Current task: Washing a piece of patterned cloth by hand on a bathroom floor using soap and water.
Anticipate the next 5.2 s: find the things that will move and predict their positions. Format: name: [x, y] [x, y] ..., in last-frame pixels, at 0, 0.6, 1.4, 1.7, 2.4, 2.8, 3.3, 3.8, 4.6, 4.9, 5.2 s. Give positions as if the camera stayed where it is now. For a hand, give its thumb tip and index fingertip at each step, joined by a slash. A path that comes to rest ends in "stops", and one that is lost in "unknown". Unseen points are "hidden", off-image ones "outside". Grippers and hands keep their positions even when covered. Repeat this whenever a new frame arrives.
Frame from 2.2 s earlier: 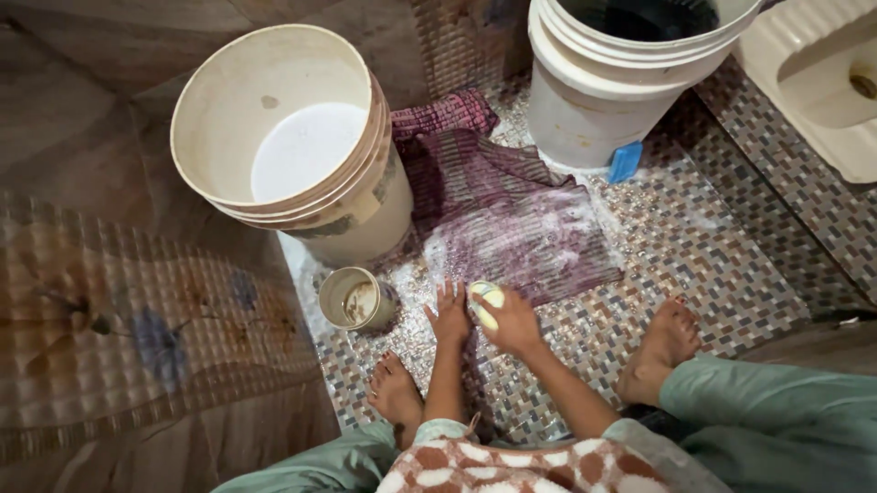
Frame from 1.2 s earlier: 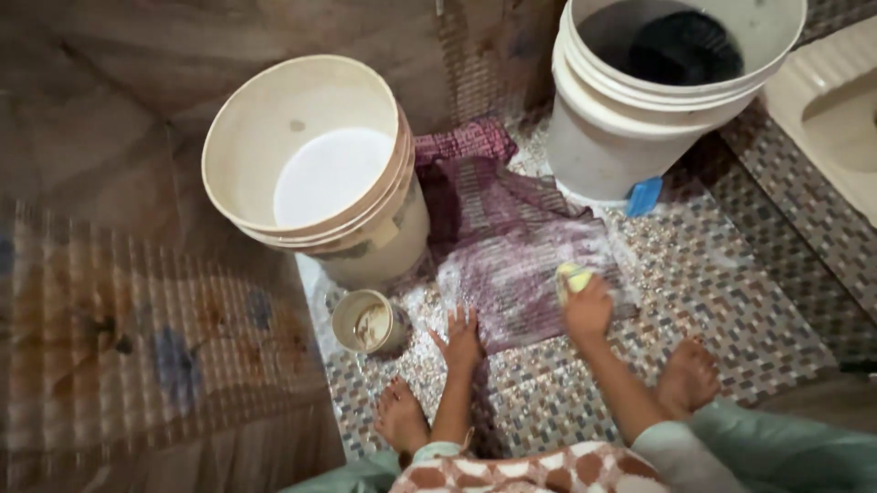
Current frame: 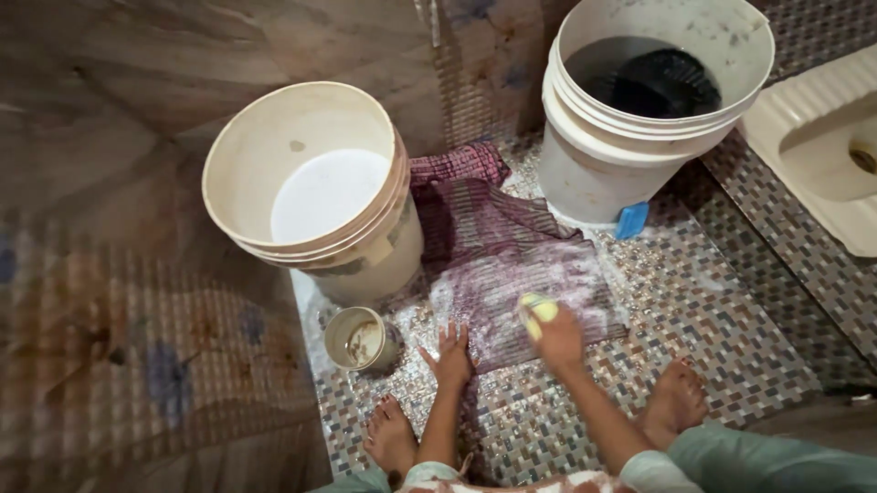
yellow oval scrub brush: [537, 315] [525, 355] [535, 337] [535, 338] [539, 339] [533, 339] [534, 332] [535, 335] [535, 333] [592, 306] [547, 340]
right hand: [529, 335]/[536, 308] [512, 377]/[513, 344] [520, 356]/[525, 323] [520, 357]/[526, 324] [521, 355]/[527, 324] [521, 356]/[525, 324] [520, 354]/[525, 321] [521, 350]/[524, 320] [522, 349]/[526, 318] [554, 334]/[578, 319] [539, 353]/[567, 332]

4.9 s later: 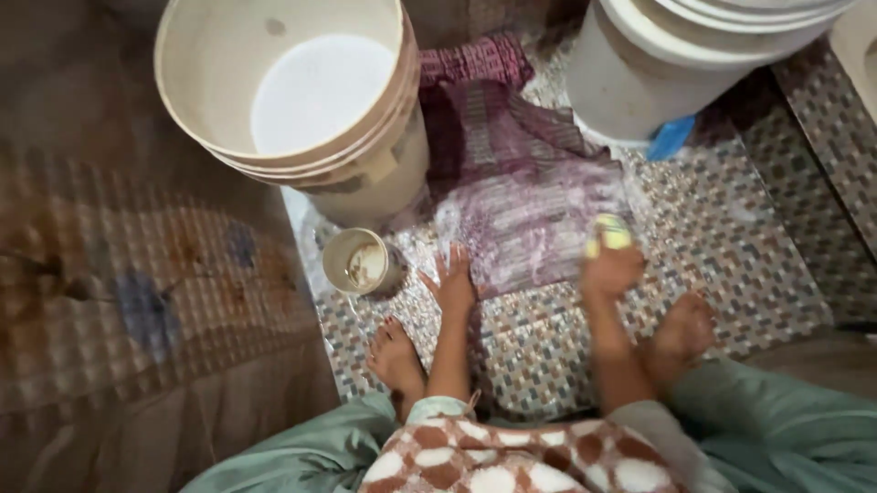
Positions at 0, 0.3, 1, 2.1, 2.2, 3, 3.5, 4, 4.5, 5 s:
yellow oval scrub brush: [610, 237] [558, 271] [631, 230] [585, 268] [509, 298] [628, 258] [622, 222] [539, 201] [495, 187] [472, 178]
purple and grey striped cloth: [521, 194] [531, 204] [524, 205] [526, 211] [533, 214] [533, 216] [524, 209] [523, 212] [527, 205] [527, 200]
left hand: [486, 289]/[465, 250] [487, 299]/[465, 256] [481, 301]/[459, 257] [489, 301]/[461, 258] [482, 301]/[461, 261] [468, 304]/[448, 271] [471, 317]/[426, 283] [477, 322]/[421, 288] [481, 316]/[418, 284] [483, 316]/[416, 287]
right hand: [566, 264]/[592, 249] [549, 283]/[580, 263] [602, 242]/[623, 220] [579, 288]/[596, 279] [516, 312]/[534, 293] [595, 277]/[616, 262] [596, 238]/[609, 225] [538, 220]/[549, 217] [495, 201]/[472, 194] [471, 198]/[468, 180]

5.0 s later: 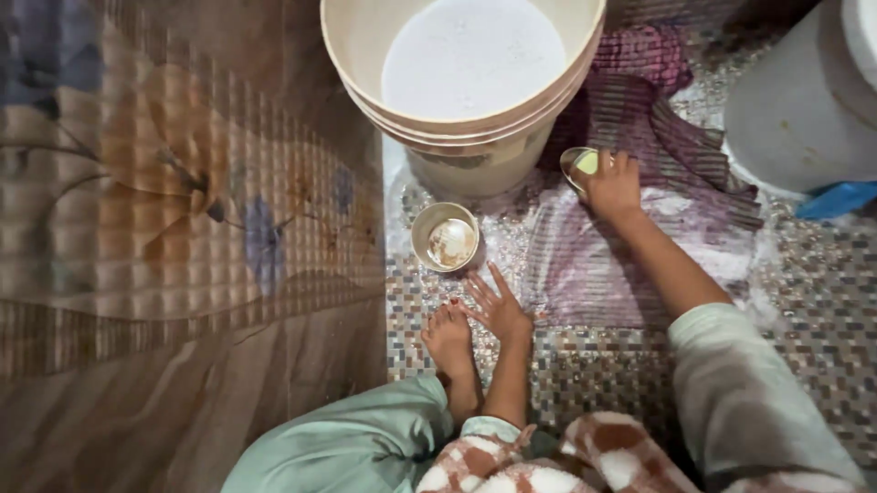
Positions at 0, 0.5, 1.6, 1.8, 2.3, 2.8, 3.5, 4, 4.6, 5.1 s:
yellow oval scrub brush: [582, 168] [566, 182] [538, 294] [581, 201] [603, 195] [595, 215] [628, 331] [655, 338] [732, 338] [718, 324]
purple and grey striped cloth: [639, 214] [626, 209] [626, 210] [625, 211] [628, 204] [620, 206] [626, 234] [616, 232] [623, 227] [624, 230]
left hand: [541, 314]/[483, 263] [536, 314]/[482, 261] [532, 310]/[473, 267] [529, 309]/[475, 266] [525, 307]/[470, 268] [525, 308]/[479, 271] [509, 300]/[499, 295] stops
right hand: [574, 189]/[576, 169] [567, 196]/[551, 178] [557, 292]/[526, 276] [573, 227]/[568, 194] [585, 211]/[586, 181] [588, 234]/[593, 213] [596, 341]/[643, 333] [629, 331]/[679, 340] [685, 335]/[725, 315] [687, 323]/[723, 308]

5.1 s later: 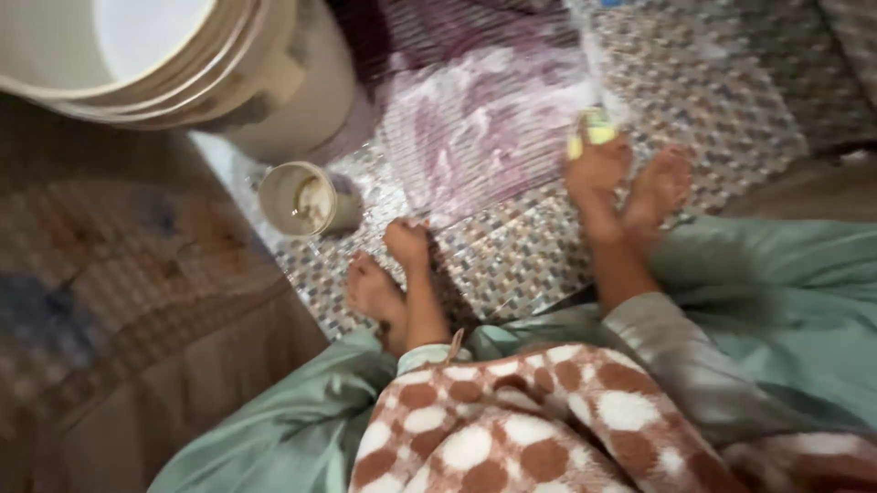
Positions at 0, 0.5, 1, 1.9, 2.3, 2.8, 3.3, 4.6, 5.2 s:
yellow oval scrub brush: [592, 134] [543, 141] [487, 160] [467, 179] [576, 142] [589, 143] [550, 137] [572, 122] [554, 118]
purple and grey striped cloth: [477, 100] [488, 99] [480, 104] [484, 115] [467, 111] [472, 103] [474, 127] [470, 151] [479, 156]
left hand: [422, 224]/[409, 227] [422, 221]/[409, 223] [425, 228]/[410, 234] [420, 240]/[410, 240] [402, 228]/[399, 231] [496, 215]/[490, 202] [500, 251]/[496, 244] [459, 217]/[427, 199] [444, 212]/[439, 212]
right hand: [568, 149]/[588, 117] [521, 165]/[549, 142] [481, 182]/[498, 162] [465, 203]/[486, 177] [542, 162]/[558, 122] [554, 159]/[575, 120] [526, 159]/[538, 125] [544, 143]/[562, 108] [531, 144]/[552, 118]

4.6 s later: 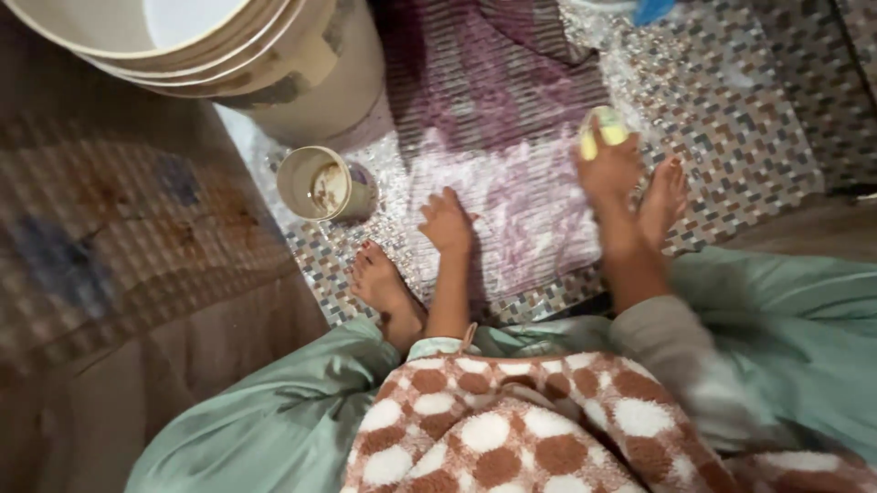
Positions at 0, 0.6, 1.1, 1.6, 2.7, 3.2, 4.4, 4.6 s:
yellow oval scrub brush: [603, 133] [584, 128] [544, 128] [477, 155] [684, 102] [719, 108] [663, 134] [663, 134]
purple and grey striped cloth: [496, 151] [504, 157] [502, 144] [505, 152] [514, 160] [517, 153] [496, 200] [496, 203]
left hand: [476, 215]/[447, 193] [462, 209]/[457, 208] [481, 223]/[455, 214] [483, 229]/[453, 214] [490, 223]/[445, 190] [496, 220]/[462, 178] [487, 216]/[470, 220] [462, 187]/[442, 182]
right hand: [572, 151]/[595, 118] [558, 151]/[583, 127] [534, 159]/[559, 131] [478, 177]/[486, 164] [642, 123]/[695, 88] [639, 119]/[681, 81] [542, 151]/[553, 168] [545, 94]/[544, 87]

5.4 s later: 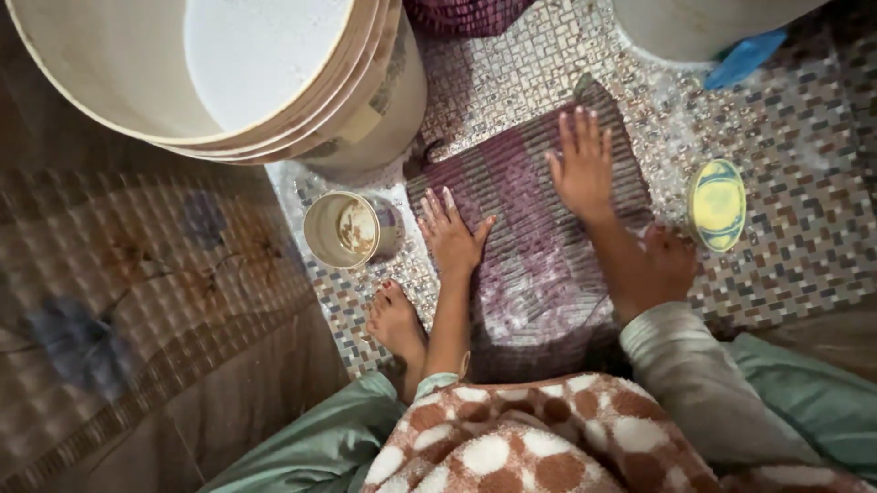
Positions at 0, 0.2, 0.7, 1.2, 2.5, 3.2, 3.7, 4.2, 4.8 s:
blue soap bar: [744, 60] [744, 60] [744, 60] [744, 60] [688, 134] [538, 211] [537, 211] [533, 204] [538, 214]
left hand: [494, 218]/[442, 190] [502, 225]/[441, 189] [506, 238]/[441, 191] [505, 243]/[440, 193] [492, 223]/[438, 194] [518, 277]/[460, 241] [518, 280]/[460, 243] [520, 279]/[464, 241] [524, 284]/[465, 244]
right hand: [548, 151]/[566, 113] [547, 155]/[566, 113] [546, 155]/[571, 114] [547, 153]/[574, 115] [676, 117]/[737, 106] [540, 220]/[553, 177] [548, 218]/[565, 184] [532, 208]/[542, 177] [501, 199]/[500, 174]

